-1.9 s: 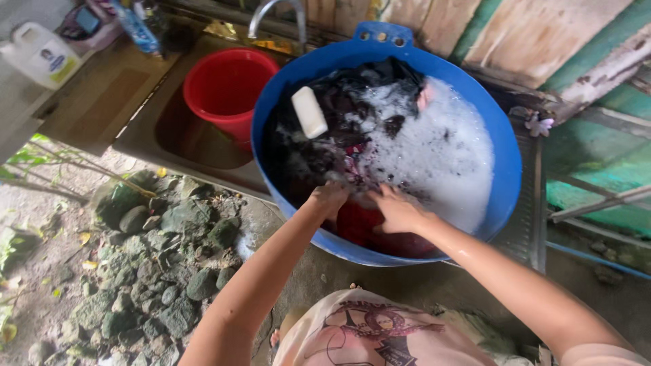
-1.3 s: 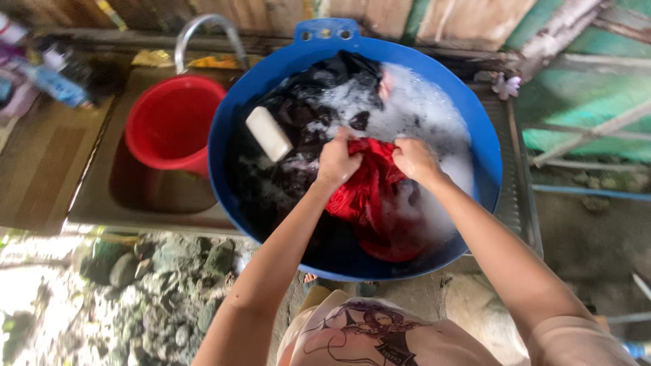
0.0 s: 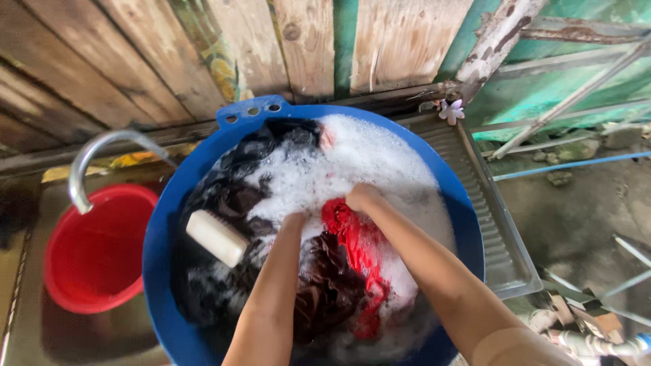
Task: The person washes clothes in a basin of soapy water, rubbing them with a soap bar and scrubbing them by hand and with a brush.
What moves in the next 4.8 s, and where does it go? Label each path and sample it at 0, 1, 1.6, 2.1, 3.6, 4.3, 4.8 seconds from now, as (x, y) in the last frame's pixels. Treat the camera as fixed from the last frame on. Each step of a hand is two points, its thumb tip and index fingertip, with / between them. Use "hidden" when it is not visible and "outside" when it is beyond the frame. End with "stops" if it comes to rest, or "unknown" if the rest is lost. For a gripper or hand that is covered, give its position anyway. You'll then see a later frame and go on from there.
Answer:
red garment: (358, 249) (354, 274) (358, 280) stops
black garment: (275, 144) (275, 144) (292, 164) (288, 159) (308, 182) (343, 200) (339, 226)
left hand: (318, 220)/(311, 207) (315, 243)/(305, 231) (302, 214)/(289, 188) (273, 203)/(264, 168) (289, 192)/(288, 171) (307, 233)/(281, 167) (319, 277)/(281, 235)
right hand: (353, 197)/(357, 198) (384, 290)/(389, 265) (325, 215)/(313, 193) (289, 194)/(269, 161) (322, 189)/(324, 175) (350, 206)/(334, 163) (401, 239)/(378, 200)

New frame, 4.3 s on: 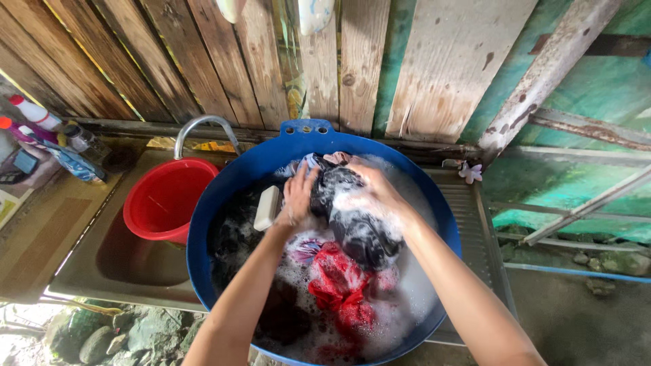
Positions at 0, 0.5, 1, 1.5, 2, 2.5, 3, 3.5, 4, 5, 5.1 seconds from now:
black garment: (351, 208) (342, 228) (337, 215) (329, 215) (335, 207) (346, 206) (349, 196) (368, 168) (363, 190) (322, 213) (319, 215)
left hand: (315, 225)/(311, 167) (314, 254)/(296, 216) (317, 233)/(315, 195) (317, 225)/(311, 201) (326, 225)/(310, 194) (337, 215)/(349, 181) (315, 210)/(314, 210) (317, 93)/(313, 96) (294, 166)/(301, 150) (339, 188)/(352, 185) (337, 188)/(348, 186)
right hand: (349, 194)/(347, 166) (385, 243)/(376, 211) (341, 252)/(336, 200) (333, 237)/(333, 217) (339, 228)/(347, 196) (349, 221)/(348, 200) (361, 202)/(365, 165) (378, 182)/(395, 147) (408, 177)/(407, 168) (338, 204)/(336, 206) (345, 198)/(343, 198)

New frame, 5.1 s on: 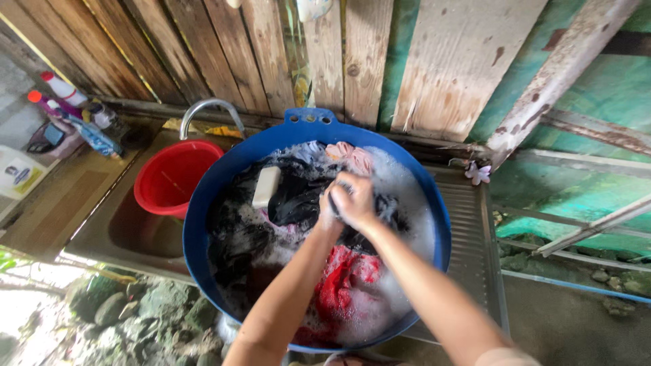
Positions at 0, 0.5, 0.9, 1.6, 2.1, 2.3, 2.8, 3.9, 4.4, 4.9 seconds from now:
black garment: (313, 201) (336, 195) (335, 198) (338, 196) (353, 209) (346, 193) (311, 175) (380, 190) (365, 200) (353, 215)
left hand: (335, 177)/(346, 176) (336, 205)/(321, 174) (326, 201)/(319, 192) (322, 181)/(328, 161) (330, 234)/(333, 212) (329, 210)/(335, 209) (297, 110)/(290, 106) (342, 131)/(347, 140) (345, 176)/(336, 162) (320, 146)/(354, 159)
right hand: (336, 185)/(334, 186) (349, 211)/(348, 183) (339, 210)/(344, 181) (346, 206)/(355, 187) (390, 214)/(390, 208) (382, 188)/(385, 179) (380, 184)/(380, 178) (428, 164)/(416, 161) (404, 163)/(389, 163) (356, 171)/(346, 177)

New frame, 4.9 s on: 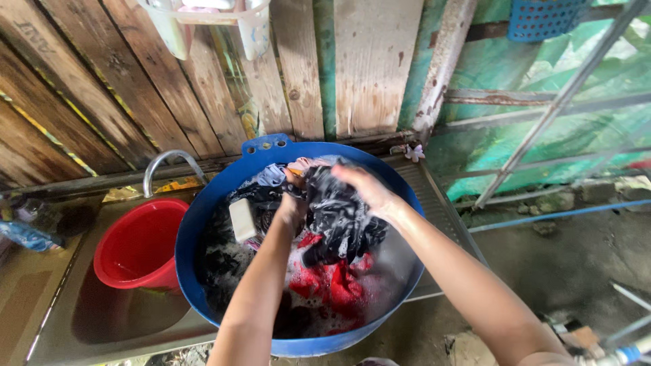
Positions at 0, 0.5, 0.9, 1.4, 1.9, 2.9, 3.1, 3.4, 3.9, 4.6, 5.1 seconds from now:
black garment: (338, 216) (319, 254) (314, 253) (288, 253) (303, 241) (324, 211) (321, 213) (312, 229) (316, 243) (330, 228) (327, 227)
left hand: (285, 169)/(317, 172) (313, 236)/(301, 220) (310, 209)/(318, 194) (273, 210)/(293, 192) (242, 211)/(244, 193) (299, 199)/(287, 187) (311, 233)/(310, 199) (305, 233)/(297, 214) (304, 220)/(298, 208) (301, 235)/(299, 220) (298, 223)/(299, 217)
right hand: (335, 171)/(326, 181) (310, 244)/(313, 241) (328, 219)/(321, 189) (285, 218)/(279, 189) (353, 216)/(358, 207) (349, 197)/(348, 183) (340, 220)/(332, 191) (326, 219)/(315, 205) (318, 214)/(311, 205) (368, 235)/(375, 228) (342, 202)/(345, 168)

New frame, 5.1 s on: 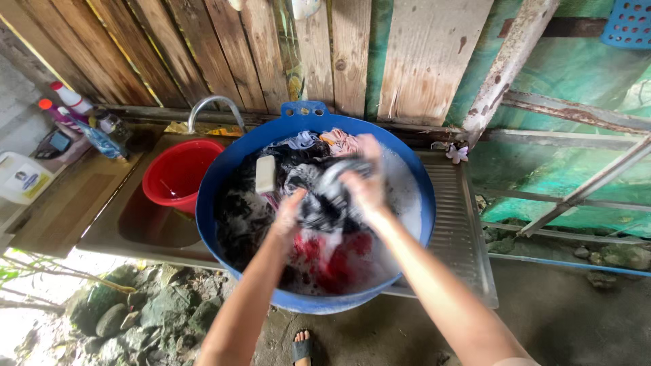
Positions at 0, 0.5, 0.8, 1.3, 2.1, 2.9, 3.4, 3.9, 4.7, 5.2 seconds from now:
white soap bar: (265, 174) (265, 174) (265, 174) (265, 174) (265, 174) (265, 174) (265, 174) (265, 174) (250, 167) (323, 186)
black garment: (328, 198) (323, 202) (313, 197) (288, 188) (342, 165) (318, 195) (317, 200) (313, 198) (311, 187) (325, 178)
left hand: (304, 187)/(309, 184) (300, 190)/(314, 196) (299, 194)/(309, 196) (262, 172)/(280, 168) (343, 163)/(340, 152) (296, 218)/(301, 173) (286, 212)/(287, 202) (294, 207)/(292, 188) (275, 188)/(244, 167) (325, 211)/(321, 187)
right hand: (343, 177)/(356, 145) (327, 177)/(325, 182) (256, 177)/(264, 158) (300, 205)/(300, 182) (351, 151)/(355, 137) (335, 230)/(335, 180) (343, 215)/(330, 198) (331, 205)/(333, 191) (319, 208)/(330, 189) (328, 185)/(359, 175)

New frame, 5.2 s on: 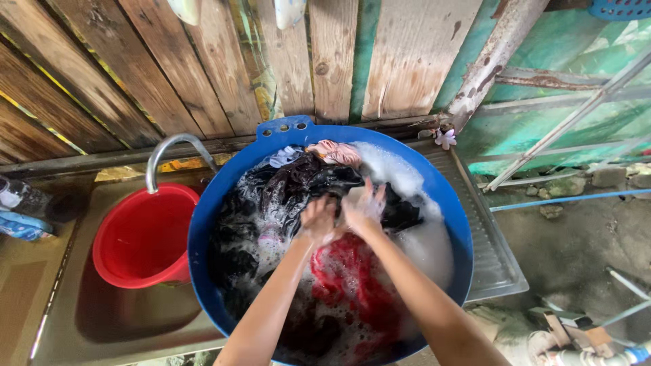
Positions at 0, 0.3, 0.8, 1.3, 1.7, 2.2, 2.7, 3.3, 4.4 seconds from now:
white soap bar: (348, 206) (357, 206) (351, 205) (280, 218) (300, 191) (303, 189) (332, 206) (405, 223) (234, 218)
black garment: (334, 191) (322, 203) (316, 205) (325, 216) (292, 233) (291, 231) (304, 222) (330, 211) (321, 213)
left hand: (345, 229)/(330, 202) (312, 234)/(291, 207) (300, 235)/(289, 220) (275, 260)/(269, 230) (259, 252)/(257, 237) (262, 249)/(260, 237) (265, 252)/(258, 239) (297, 250)/(288, 216) (270, 257)/(247, 240)
right hand: (341, 199)/(370, 179) (340, 225)/(357, 188) (345, 225)/(356, 186) (298, 228)/(284, 209) (299, 208)/(302, 180) (304, 222)/(292, 197) (338, 216)/(337, 204) (396, 230)/(400, 228) (228, 222)/(226, 208)

